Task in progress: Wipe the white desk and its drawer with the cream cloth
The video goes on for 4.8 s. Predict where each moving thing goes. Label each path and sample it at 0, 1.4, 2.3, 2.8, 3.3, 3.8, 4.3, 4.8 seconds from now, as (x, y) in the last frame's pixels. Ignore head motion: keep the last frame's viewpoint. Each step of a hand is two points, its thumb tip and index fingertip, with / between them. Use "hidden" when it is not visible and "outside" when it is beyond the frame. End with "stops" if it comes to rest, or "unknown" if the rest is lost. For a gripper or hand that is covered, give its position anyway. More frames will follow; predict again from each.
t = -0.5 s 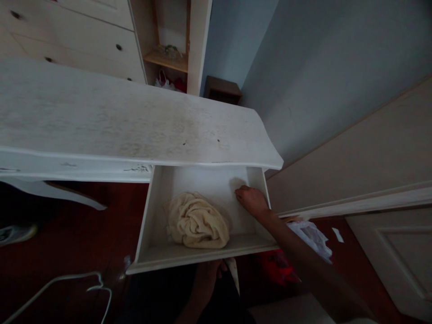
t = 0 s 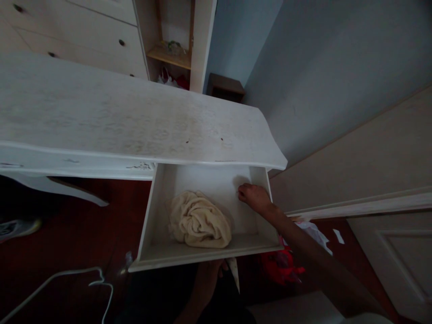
cream cloth: (200, 221) (200, 221) (200, 221) (200, 221) (200, 221) (215, 217) (230, 180) (179, 183)
right hand: (241, 193)/(241, 195) (243, 189)/(242, 191) (296, 219)/(288, 216) (294, 203)/(286, 196) (217, 240)/(208, 208) (228, 233)/(219, 217) (229, 174)/(236, 169) (165, 193)/(165, 174)

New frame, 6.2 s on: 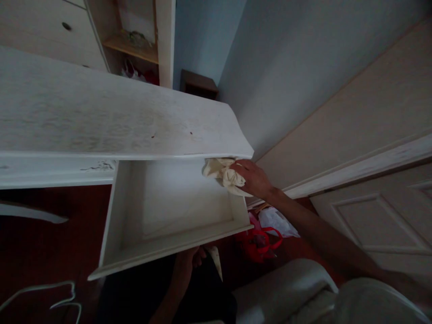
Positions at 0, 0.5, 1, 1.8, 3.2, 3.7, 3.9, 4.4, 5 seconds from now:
cream cloth: (225, 175) (226, 237) (95, 227) (188, 126) (194, 125) (194, 125) (193, 126) (208, 135) (194, 170)
white desk drawer: (177, 212) (179, 207) (189, 201) (191, 201) (187, 184) (188, 167) stops
left hand: (199, 240)/(202, 255) (198, 240)/(203, 254) (197, 239)/(205, 255) (199, 240)/(203, 248) (189, 202)/(202, 206) (183, 162)/(194, 170) (183, 159)/(194, 167) (98, 122)/(112, 134) (90, 116)/(97, 123)
right hand: (237, 182)/(229, 170) (230, 254)/(223, 232) (90, 217)/(71, 209) (200, 125)/(199, 109) (201, 142)/(206, 114) (199, 142)/(205, 115) (199, 141)/(206, 116) (211, 150)/(225, 131) (192, 167)/(211, 162)

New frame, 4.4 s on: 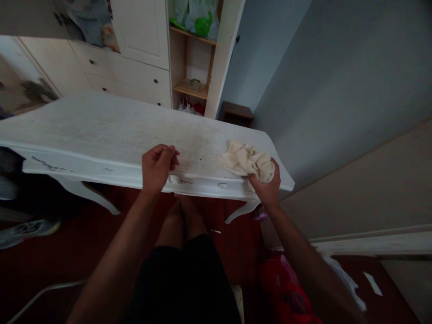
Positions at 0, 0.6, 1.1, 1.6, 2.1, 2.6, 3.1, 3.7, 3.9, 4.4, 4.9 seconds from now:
cream cloth: (248, 161) (231, 191) (183, 192) (219, 195) (256, 195) (200, 191) (227, 196) (261, 201) (273, 183) (233, 150) (239, 153)
left hand: (174, 148)/(179, 157) (165, 142)/(167, 146) stops
right hand: (250, 176)/(265, 159) (229, 189)/(247, 187) (170, 196)/(170, 183) (215, 207)/(215, 196) (259, 197)/(264, 193) (190, 194)/(201, 183) unknown

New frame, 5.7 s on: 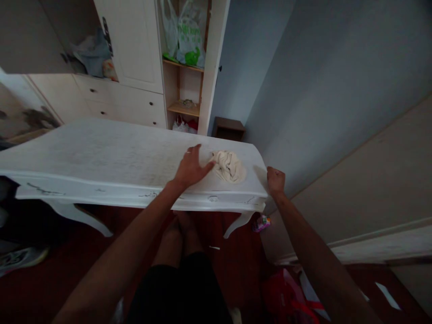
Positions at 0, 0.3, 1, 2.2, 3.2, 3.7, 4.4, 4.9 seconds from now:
cream cloth: (227, 166) (228, 167) (177, 154) (175, 151) (177, 162) (186, 219) (181, 208) (191, 211)
white desk drawer: (213, 199) (213, 199) (213, 199) (213, 217) (211, 242) stops
left hand: (213, 162)/(200, 144) (245, 177)/(243, 152) (177, 151)/(166, 141) (170, 144)/(162, 142) (172, 163)/(165, 153) (195, 235)/(184, 207) (182, 219)/(178, 206) (203, 226)/(186, 203)
right hand: (268, 168)/(271, 177) (268, 168)/(272, 176) (233, 204)/(231, 214) (218, 239)/(207, 249) (214, 296)/(200, 307) stops

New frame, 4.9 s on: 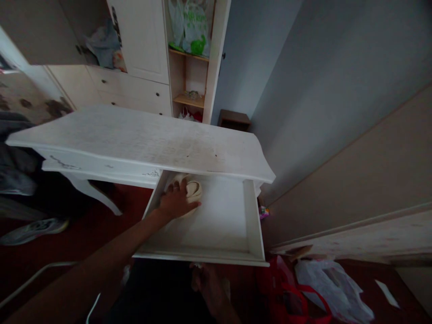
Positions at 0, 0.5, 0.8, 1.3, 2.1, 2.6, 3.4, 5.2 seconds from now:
cream cloth: (189, 192) (190, 186) (206, 186) (236, 195) (219, 242) (173, 214) (175, 190) (242, 218)
white desk drawer: (205, 218) (203, 218) (202, 218) (199, 219) (201, 216) (203, 216) (206, 220) (195, 220)
left hand: (198, 202)/(183, 182) (195, 184)/(178, 173) (214, 187)/(205, 178) (246, 203)/(245, 183) (225, 250)/(235, 245) (171, 217)/(183, 208) (170, 189)/(172, 176) (268, 236)/(267, 235)

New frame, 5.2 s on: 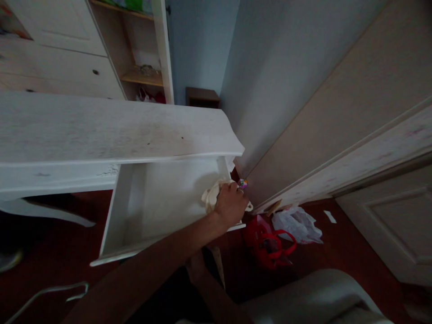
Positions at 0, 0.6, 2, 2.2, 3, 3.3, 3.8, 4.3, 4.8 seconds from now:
cream cloth: (218, 194) (214, 169) hidden hidden (152, 177) (154, 177) (198, 170) (214, 196) (202, 217)
white desk drawer: (172, 208) (171, 209) (174, 205) (178, 204) (182, 203) (182, 203) (180, 202) (175, 202) (175, 203)
left hand: (242, 203)/(242, 202) (217, 179)/(225, 167) unknown

